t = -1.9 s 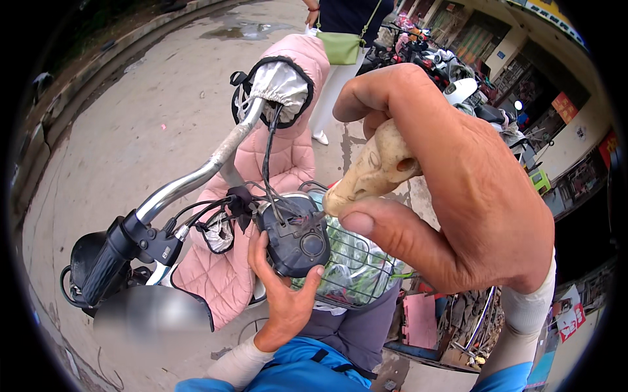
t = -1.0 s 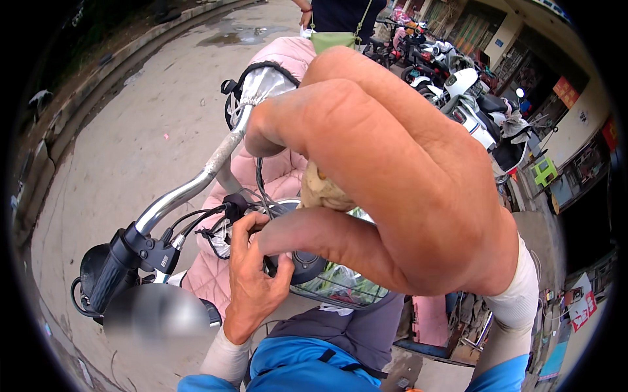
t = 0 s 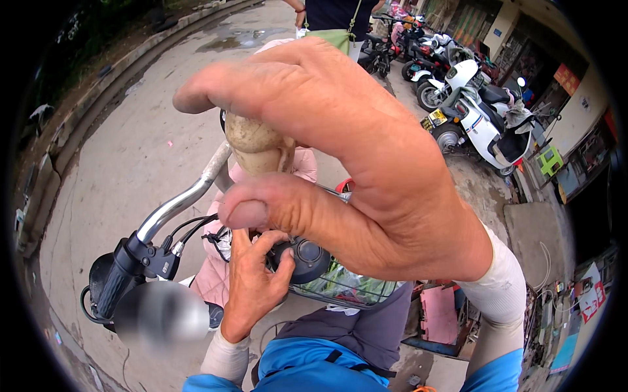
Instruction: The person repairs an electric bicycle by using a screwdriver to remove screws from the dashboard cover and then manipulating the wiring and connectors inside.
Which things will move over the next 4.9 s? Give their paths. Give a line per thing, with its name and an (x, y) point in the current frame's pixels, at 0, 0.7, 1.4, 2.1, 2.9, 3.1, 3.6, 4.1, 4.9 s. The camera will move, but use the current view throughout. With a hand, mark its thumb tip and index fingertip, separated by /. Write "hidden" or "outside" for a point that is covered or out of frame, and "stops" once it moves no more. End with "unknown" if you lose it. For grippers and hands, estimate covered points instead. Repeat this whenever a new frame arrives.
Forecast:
cream-handled screwdriver: (263, 157) (230, 141) (254, 139) (268, 144) (342, 261) (332, 270) (347, 280) (348, 304) (347, 304)
black dashboard housing: (299, 255) (300, 250) (298, 258) (295, 257) (297, 244) (291, 246) (295, 245) (319, 245) (324, 245)
small dark plastic cover plate: hidden hidden hidden hidden (290, 229) (284, 235) (278, 239) stops
left hand: (287, 256)/(285, 237) (287, 255)/(285, 239) (290, 255)/(286, 240) (287, 253)/(281, 242) (286, 246)/(278, 240) (276, 245)/(271, 241) (242, 320)/(241, 316) (197, 332)/(196, 331) (198, 337)/(193, 335)
right hand: (237, 187)/(227, 130) (239, 170)/(220, 113) (227, 154)/(207, 105) (242, 161)/(224, 114) (317, 243)/(322, 208) (304, 255)/(303, 219) (334, 243)/(326, 218) (346, 245)/(339, 241) (354, 245)/(344, 239)

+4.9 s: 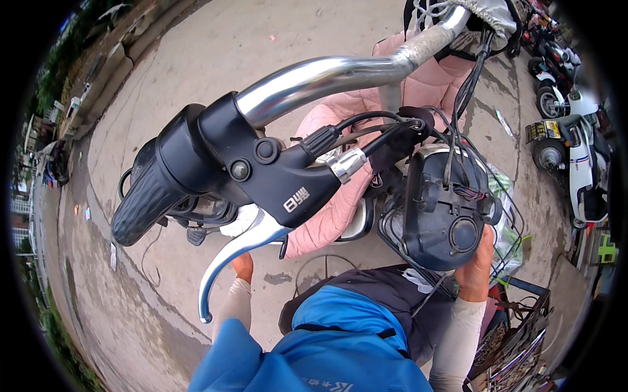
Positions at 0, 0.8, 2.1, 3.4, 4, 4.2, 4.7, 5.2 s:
cream-handled screwdriver: (439, 284) (457, 270) (467, 256) (470, 261) (465, 294) (452, 307) (408, 306) (426, 314)
black dashboard housing: (447, 208) (450, 209) (456, 203) (462, 201) (441, 209) stops
small dark plastic cover plate: (452, 194) (452, 194) (450, 176) (391, 243) (263, 244) (258, 237) hidden hidden
left hand: (241, 242)/(237, 239) (408, 219)/(426, 188) (422, 171)/(434, 160) (367, 233)/(378, 243) (264, 241)/(263, 242) (262, 235)/(261, 235) (243, 232)/(237, 229) (338, 299)/(347, 294)
right hand: (479, 226)/(468, 212) (445, 241)/(441, 178) (451, 239)/(452, 175) (458, 232)/(458, 174) (517, 274)/(511, 251) (501, 304)/(494, 288) (433, 316)/(433, 302) (424, 318)/(420, 303)

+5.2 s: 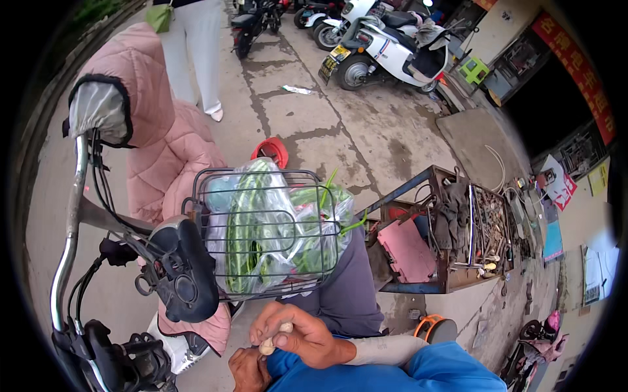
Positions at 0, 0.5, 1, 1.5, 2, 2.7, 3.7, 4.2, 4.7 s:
cream-handled screwdriver: (268, 345) (472, 240) (473, 252) stops
black dashboard housing: (184, 271) (184, 271) (184, 271) (178, 280) (200, 248) (199, 242) (193, 239) (187, 237) (187, 232)
bundle of wires with connectors: (147, 249) (147, 249) (147, 249) (141, 258) (176, 242) (175, 247) (168, 256) (168, 246) (172, 233)
left hand: (266, 357)/(264, 349) (269, 324)/(265, 313) (254, 373)/(263, 369) (85, 285)/(88, 258) (151, 224)/(153, 215) (149, 250)/(147, 233) (140, 264)/(138, 244) (151, 256)/(144, 233) (156, 243)/(146, 228)
right hand: (278, 344)/(267, 336) (477, 270)/(482, 271) (431, 240)/(444, 223) (183, 320)/(198, 226) (206, 260)/(209, 205) (208, 253)/(207, 203) (207, 252)/(206, 202) (203, 250)/(198, 200) (202, 244)/(202, 191)

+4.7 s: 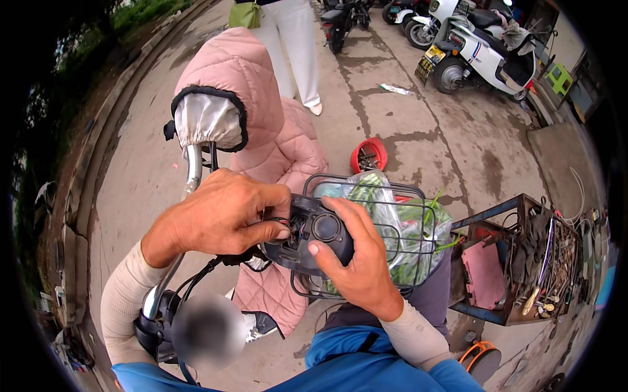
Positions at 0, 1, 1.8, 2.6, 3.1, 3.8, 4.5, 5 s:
bundle of wires with connectors: (284, 225) (282, 214) (279, 216) (277, 223) (275, 221) (280, 217) (276, 213) (274, 217)
left hand: (277, 238)/(268, 224) (285, 223)/(273, 205) (284, 226)/(273, 210) (285, 242)/(254, 223) (277, 229)/(267, 212) (280, 227)/(266, 218) (279, 227)/(258, 217) (274, 230)/(258, 219)
right hand: (320, 244)/(329, 199) (316, 235)/(329, 193) (314, 231)/(329, 190) (312, 235)/(330, 195) (309, 232)/(330, 193) (319, 228)/(340, 195) (309, 222)/(325, 193) (313, 220)/(327, 193)

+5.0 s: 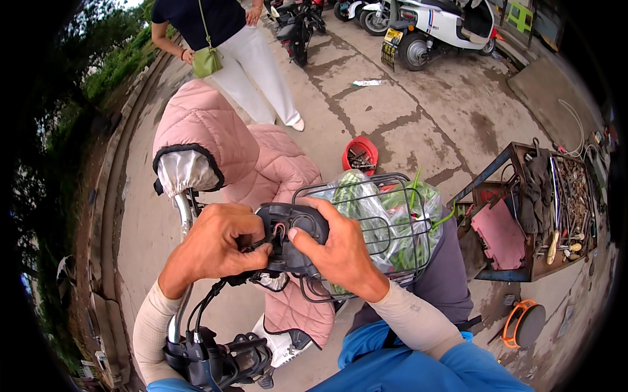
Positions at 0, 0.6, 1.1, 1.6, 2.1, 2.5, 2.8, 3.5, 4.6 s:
black dashboard housing: (293, 238) (295, 234) (299, 232) (300, 236) (301, 234) (302, 234) (303, 233) (300, 225) (296, 224)
bundle of wires with connectors: (269, 238) (265, 237) (268, 229) (260, 236) (262, 235) (272, 238) (268, 241) (268, 242) (265, 252)
left hand: (263, 249)/(246, 243) (272, 253)/(256, 239) (266, 243)/(259, 240) (259, 253)/(259, 249) (266, 253)/(251, 249) (270, 252)/(268, 240) (262, 254)/(264, 243) (263, 255)/(273, 228) (270, 238)/(261, 232)
right hand: (293, 232)/(303, 204) (296, 237)/(311, 199) (303, 231)/(315, 197) (303, 236)/(314, 206) (302, 242)/(321, 198) (303, 238)/(320, 199) (305, 232)/(318, 202) (299, 230)/(318, 192) (293, 235)/(313, 194)

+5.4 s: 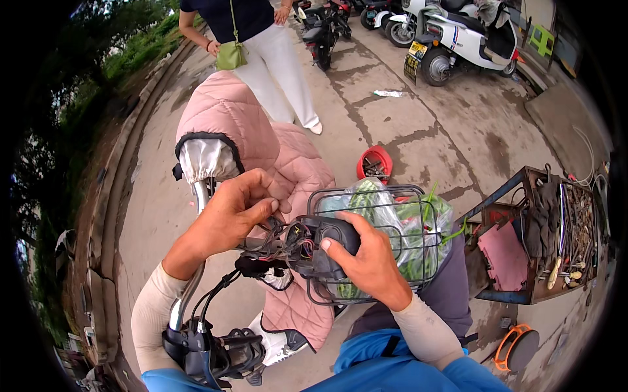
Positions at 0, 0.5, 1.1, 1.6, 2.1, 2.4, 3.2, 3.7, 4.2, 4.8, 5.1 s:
bundle of wires with connectors: (280, 241) (282, 239) (280, 244) (282, 243) (281, 243) (280, 244) (279, 244) (280, 242) (297, 244) (289, 240) (287, 239)
left hand: (270, 194)/(268, 195) (276, 206)/(282, 202) (267, 221)/(282, 203) (258, 225)/(281, 212) (274, 223)/(283, 218) (275, 215)/(280, 216) (274, 222)/(284, 219) (270, 228)/(277, 215) (280, 260)/(291, 248) (279, 254)/(283, 232) (277, 249)/(281, 233)
right hand: (326, 241)/(338, 214) (333, 243)/(343, 217) (339, 244)/(347, 220) (341, 249)/(352, 222) (340, 250)/(351, 223) (341, 249)/(351, 223) (341, 249)/(350, 225) (342, 249)/(351, 224) (341, 247)/(352, 222) stops

